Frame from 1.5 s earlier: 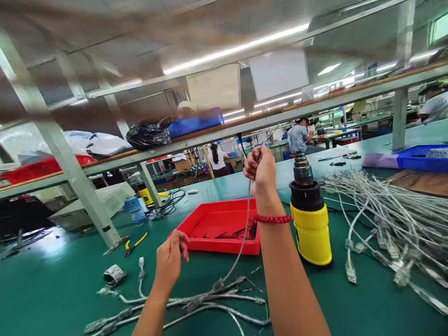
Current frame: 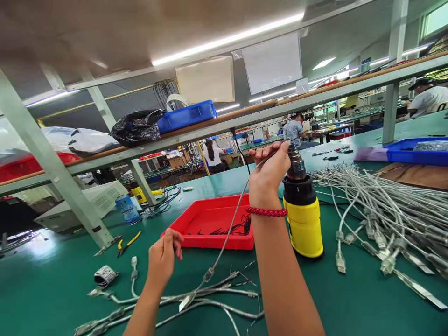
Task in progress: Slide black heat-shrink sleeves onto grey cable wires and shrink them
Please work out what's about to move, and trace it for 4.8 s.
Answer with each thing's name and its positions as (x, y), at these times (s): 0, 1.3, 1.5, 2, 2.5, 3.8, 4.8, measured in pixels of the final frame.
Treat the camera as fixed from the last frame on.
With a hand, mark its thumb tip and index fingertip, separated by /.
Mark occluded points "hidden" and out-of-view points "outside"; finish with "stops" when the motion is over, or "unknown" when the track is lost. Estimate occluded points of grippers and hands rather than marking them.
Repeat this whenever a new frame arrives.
grey cable with connector: (232, 226) (233, 226) (232, 227) (232, 226) (230, 226) (230, 226) (232, 238)
right hand: (289, 141)/(275, 147) (285, 144)/(271, 149) (284, 144)/(270, 150) (285, 141)/(270, 154) (274, 140)/(262, 152) (269, 141)/(258, 153) (260, 151)/(252, 146)

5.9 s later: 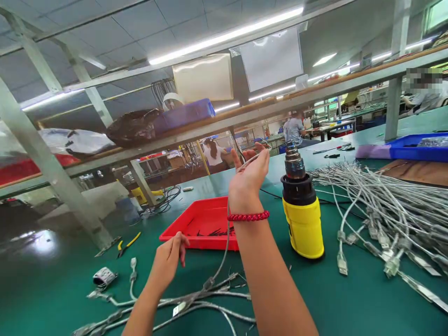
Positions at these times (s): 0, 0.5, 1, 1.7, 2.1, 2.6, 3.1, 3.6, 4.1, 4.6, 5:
grey cable with connector: (228, 231) (228, 238) (235, 228) (232, 229) (229, 226) (229, 227) (230, 227) (228, 231) (229, 229) (213, 230) (161, 247)
left hand: (182, 233)/(187, 247) (182, 233)/(187, 246) (182, 235)/(186, 246) (183, 235)/(187, 247) (184, 235)/(188, 246) (180, 234)/(183, 249) (181, 234)/(185, 247) (181, 234)/(186, 246) (182, 236)/(190, 253) (159, 240)/(174, 236) (157, 236)/(162, 236)
right hand: (266, 150)/(259, 145) (262, 151)/(255, 156) (241, 143)/(242, 157) (247, 145)/(241, 140) (266, 142)/(260, 137) (275, 143)/(267, 135) (273, 145)/(265, 139) (265, 145)/(257, 140) (228, 146)/(214, 146) (168, 224)/(182, 241) (137, 247)/(165, 253)

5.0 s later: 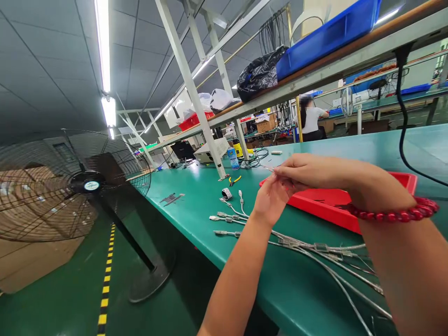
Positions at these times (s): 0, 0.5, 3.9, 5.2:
left hand: (278, 171)/(288, 171) (271, 170)/(273, 167) (269, 182)/(269, 182) (287, 179)/(278, 192)

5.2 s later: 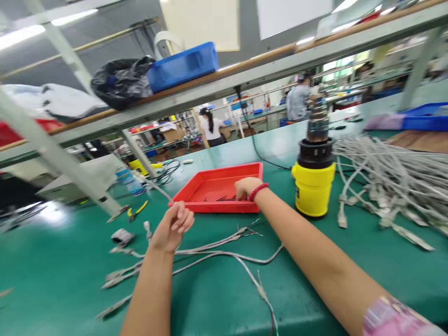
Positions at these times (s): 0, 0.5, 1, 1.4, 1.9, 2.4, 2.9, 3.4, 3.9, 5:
grey cable with connector: (168, 198) (195, 197) (202, 208) (202, 206) (203, 210) (215, 220) (203, 227) (196, 236) (198, 234) (201, 239)
left hand: (185, 201)/(181, 216) (200, 191)/(203, 207) (204, 194)/(212, 207) (207, 195)/(212, 205) (204, 196)/(213, 205) (198, 191)/(202, 191) (195, 199)/(195, 201) (201, 194)/(200, 196) (199, 193)/(196, 200) (192, 193)/(198, 206)
right hand: (238, 199)/(243, 195) (233, 195)/(234, 189) (234, 194)/(235, 189) (232, 192)/(231, 184) (194, 193)/(201, 190) (200, 213)/(204, 207) (201, 216)/(203, 212) (190, 180)/(197, 183) (186, 186)/(194, 187) (190, 195)/(195, 194)

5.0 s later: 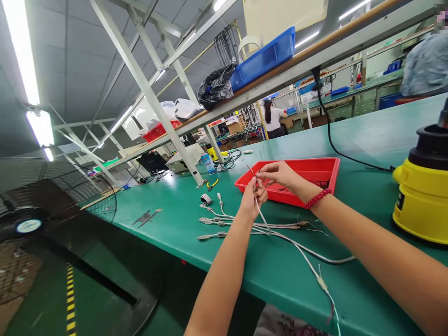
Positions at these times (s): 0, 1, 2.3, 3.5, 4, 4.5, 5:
grey cable with connector: (260, 213) (261, 211) (264, 214) (264, 219) (276, 211) (257, 217) (251, 218)
black heat-shrink sleeve: hidden (264, 161) (265, 161) (261, 174) (265, 169) (259, 167) (250, 165)
left hand: (256, 175)/(260, 187) (250, 175)/(259, 174) (251, 177)/(260, 173) (254, 181)/(262, 194) (269, 180)/(274, 185) (260, 179)/(273, 184) (252, 177)/(262, 182)
right hand: (255, 176)/(258, 176) (259, 164)/(260, 163) (259, 163)/(258, 165) (257, 182)/(260, 184) (262, 177)/(263, 177) (258, 176)/(251, 161) (253, 175)/(261, 186)

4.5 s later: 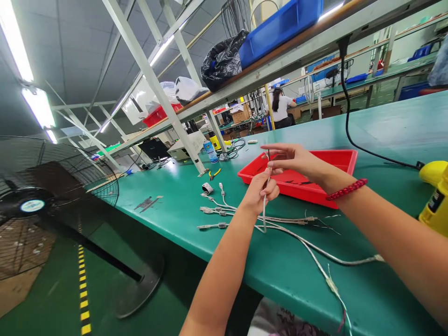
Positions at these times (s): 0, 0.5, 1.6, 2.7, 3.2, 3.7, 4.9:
grey cable with connector: (264, 210) (257, 210) (274, 200) (279, 201) (277, 202) (279, 203) (278, 198)
black heat-shrink sleeve: (269, 155) (259, 153) (255, 161) stops
left hand: (269, 168)/(284, 175) (259, 166)/(271, 172) (255, 163)/(258, 162) (252, 164)/(253, 162) (252, 163)/(258, 163) (251, 164)/(251, 163) (254, 166)/(256, 168)
right hand: (268, 165)/(260, 148) (263, 163)/(271, 176) (258, 170)/(258, 180) (257, 176)/(265, 189) (257, 175)/(260, 186) (257, 176)/(266, 190) (257, 168)/(262, 175)

